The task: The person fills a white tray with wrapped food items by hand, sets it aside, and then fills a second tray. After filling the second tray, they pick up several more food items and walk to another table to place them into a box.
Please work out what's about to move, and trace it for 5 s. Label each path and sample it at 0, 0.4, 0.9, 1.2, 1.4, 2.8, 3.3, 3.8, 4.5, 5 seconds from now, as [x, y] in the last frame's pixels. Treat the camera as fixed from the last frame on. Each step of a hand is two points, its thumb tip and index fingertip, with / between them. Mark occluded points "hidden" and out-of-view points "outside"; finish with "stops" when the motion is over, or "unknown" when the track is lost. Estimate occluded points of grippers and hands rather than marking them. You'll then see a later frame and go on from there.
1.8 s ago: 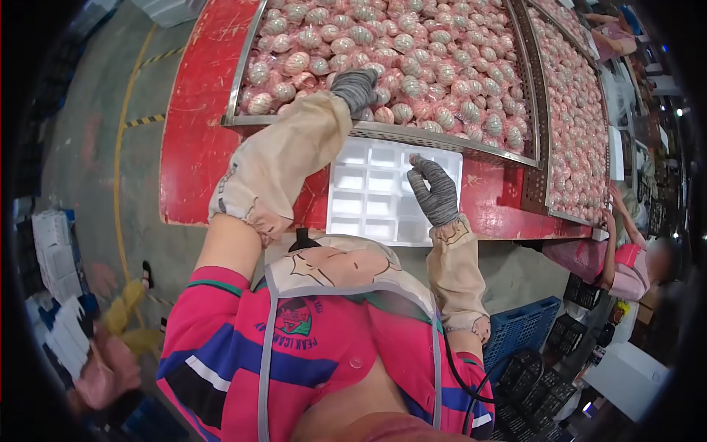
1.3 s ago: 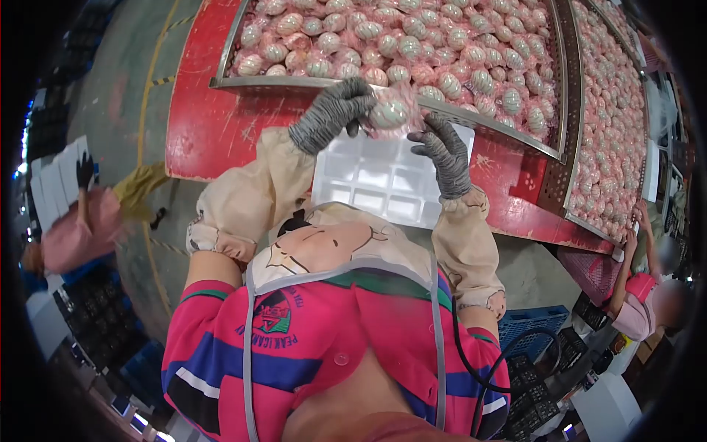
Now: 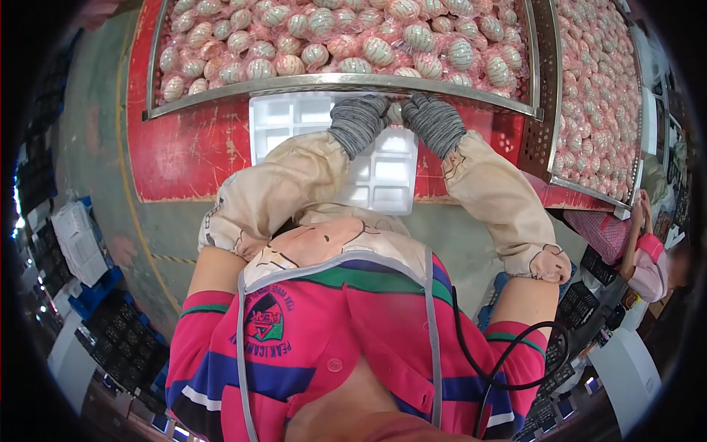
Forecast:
plastic-wrapped egg: hidden hidden hidden hidden [291, 19] [355, 108] [349, 112] stops
plastic-wrapped egg: [289, 66] [289, 66] [289, 66] [289, 66] [289, 66] [289, 66] [292, 64] [303, 108] [311, 111] [317, 112]
left hand: [388, 122]/[386, 108] [384, 115]/[378, 102] [366, 82]/[368, 70] [312, 33]/[332, 13] [304, 42]/[309, 13] [329, 108]/[333, 94] [279, 70]/[287, 63] [276, 115]/[279, 113] [297, 118]/[294, 101] [302, 108]/[300, 102]
right hand: [411, 121]/[406, 106] [406, 115]/[401, 105] [392, 98]/[394, 84] [402, 119]/[402, 113] [403, 116]/[404, 110] [351, 98]/[344, 81] [359, 115]/[355, 100] [347, 125]/[350, 110] [309, 107]/[315, 91] [312, 108]/[312, 90]

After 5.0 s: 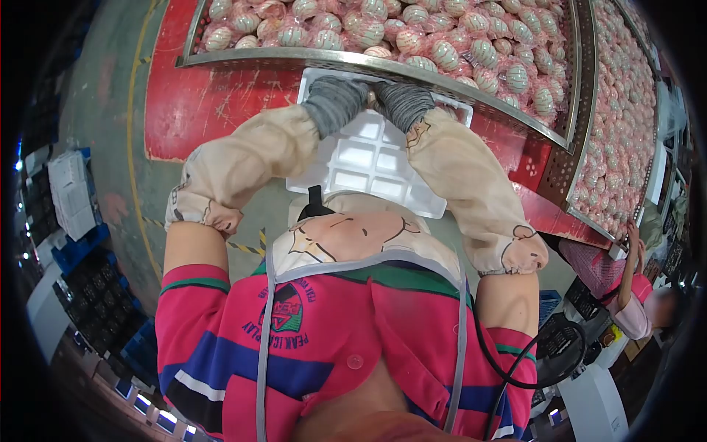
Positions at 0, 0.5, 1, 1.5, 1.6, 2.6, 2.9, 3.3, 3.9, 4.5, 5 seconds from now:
plastic-wrapped egg: [368, 33] [375, 20] [333, 85] [323, 90] stops
plastic-wrapped egg: hidden hidden hidden hidden hidden [328, 70] [320, 116] stops
plastic-wrapped egg: hidden hidden hidden hidden hidden hidden hidden hidden [389, 41] [416, 32] [425, 67]
left hand: [364, 91]/[362, 84] [360, 13]/[355, 6] [325, 86]/[321, 74] [316, 98]/[311, 79] [316, 97]/[311, 80] [289, 75]/[292, 76] [299, 114]/[297, 105] [297, 126]/[298, 113] [286, 54]/[291, 38] [316, 30]/[321, 19] [305, 33]/[315, 17]
right hand: [370, 94]/[372, 76] [395, 110]/[394, 97] [329, 98]/[346, 75] [328, 95]/[333, 86] [328, 93]/[334, 84] [356, 146]/[364, 127] [329, 135]/[333, 114] [323, 129]/[333, 118] [396, 36]/[410, 27] [400, 42]/[431, 33] [415, 68]/[441, 54]

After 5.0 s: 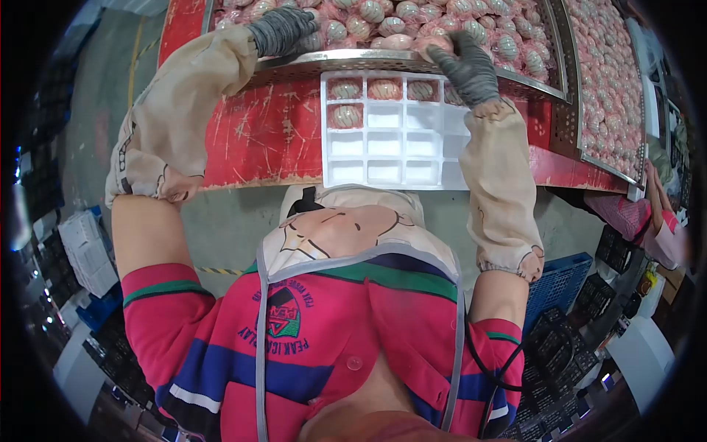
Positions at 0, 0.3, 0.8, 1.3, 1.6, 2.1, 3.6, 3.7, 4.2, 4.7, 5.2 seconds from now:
plastic-wrapped egg: [310, 22] [310, 30] [386, 116] [396, 112] hidden hidden [384, 115] stops
plastic-wrapped egg: [435, 49] [415, 64] [450, 121] [426, 113] [419, 115] [414, 116] [421, 117] stops
plastic-wrapped egg: hidden hidden hidden hidden hidden hidden [389, 3] [392, 1] [342, 122] [356, 141] [353, 141]
left hand: [321, 37]/[326, 23] [309, 40]/[306, 20] [382, 120]/[383, 104] [384, 121]/[398, 114] [389, 120]/[395, 117] [384, 123]/[389, 117] outside outside [342, 136]/[340, 120] [345, 153]/[355, 138] [346, 144]/[354, 135]
right hand: [429, 50]/[445, 36] [397, 70]/[418, 43] [442, 121]/[444, 117] [426, 111]/[447, 93] [428, 125]/[423, 105] [421, 122]/[418, 113] [468, 127]/[459, 114] [468, 126]/[458, 113] [454, 125]/[452, 117] [458, 114]/[457, 105] [434, 38]/[438, 27]

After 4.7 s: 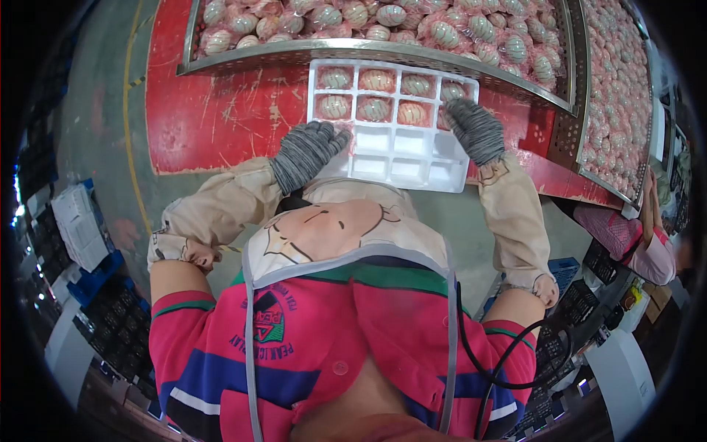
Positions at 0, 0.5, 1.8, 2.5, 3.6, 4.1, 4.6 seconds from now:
plastic-wrapped egg: hidden hidden [329, 17] [383, 139] [377, 137] [371, 138] [371, 138]
plastic-wrapped egg: hidden hidden hidden hidden [528, 55] [410, 142] [406, 142]
left hand: [328, 148]/[339, 133] [330, 138]/[340, 127] outside [373, 147]/[385, 129] [378, 149]/[382, 137] [406, 22]/[398, 10] [395, 14]/outside
right hand: [453, 116]/[452, 106] [436, 31]/[443, 20] [450, 150]/[454, 130] [444, 153]/[439, 141] [512, 55]/[527, 41] [426, 154]/[410, 137] [417, 155]/[403, 142]

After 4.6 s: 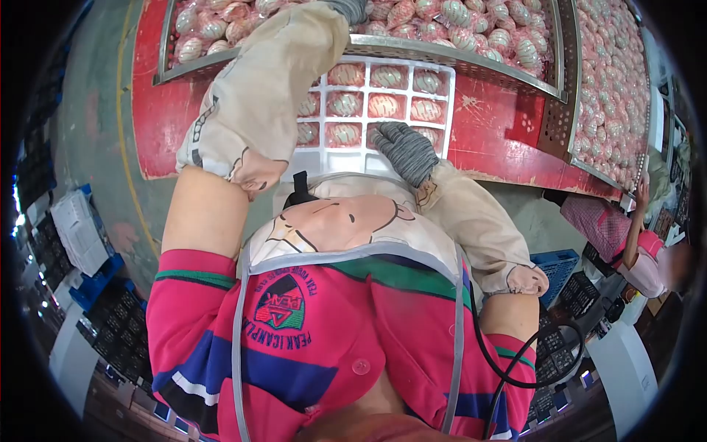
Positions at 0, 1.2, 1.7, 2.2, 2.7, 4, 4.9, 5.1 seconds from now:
plastic-wrapped egg: hidden hidden [293, 129] [307, 163] stops
plastic-wrapped egg: hidden [315, 81] [364, 111] [352, 168] [351, 164] [338, 163] stops
plastic-wrapped egg: hidden hidden hidden hidden hidden hidden [451, 8] [449, 36]
plastic-wrapped egg: hidden hidden hidden hidden hidden hidden [270, 31] [270, 75]
left hand: [362, 6]/outside [293, 78]/[303, 57] [285, 141]/[284, 119] [290, 181]/[304, 164] [292, 180]/[305, 168] [281, 6]/outside [240, 38]/[245, 32] [238, 76]/[249, 58]
right hand: [389, 149]/[374, 136] [301, 100]/[318, 61] [364, 124]/[365, 100] [350, 185]/[349, 158] [348, 179]/[350, 149] [337, 180]/[329, 158] [447, 19]/[467, 2] [433, 67]/[444, 45]

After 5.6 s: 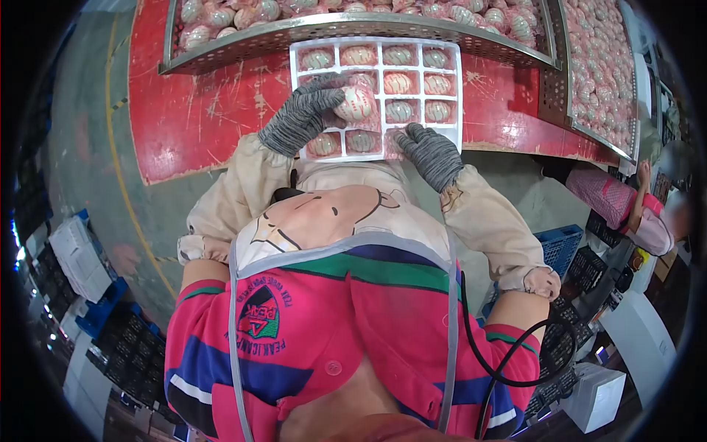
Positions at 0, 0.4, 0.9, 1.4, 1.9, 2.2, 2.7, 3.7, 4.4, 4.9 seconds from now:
white foam compartment tray: [380, 97] [380, 97] [380, 97] [380, 97] [380, 96] [378, 96] [363, 100] [181, 143] stops
plastic-wrapped egg: [355, 104] [368, 106] [445, 143] [436, 141] [435, 141] [359, 143] [226, 162] stops
plastic-wrapped egg: hidden hidden hidden hidden hidden hidden hidden hidden outside [331, 12]
left hand: [338, 93]/[351, 84] [342, 103]/[353, 85] [426, 146]/[433, 127] [330, 126]/[333, 117] [305, 113]/[309, 105] [292, 110]/[282, 94] [283, 114]/[275, 104] [192, 10]/outside [245, 3]/outside outside
right hand: [413, 152]/[401, 137] [403, 146]/[397, 134] [445, 163]/[448, 132] [448, 148]/[444, 133] [439, 145]/[435, 135] [436, 143]/[433, 136] [428, 106]/[434, 95] [231, 21]/[243, 7] outside outside

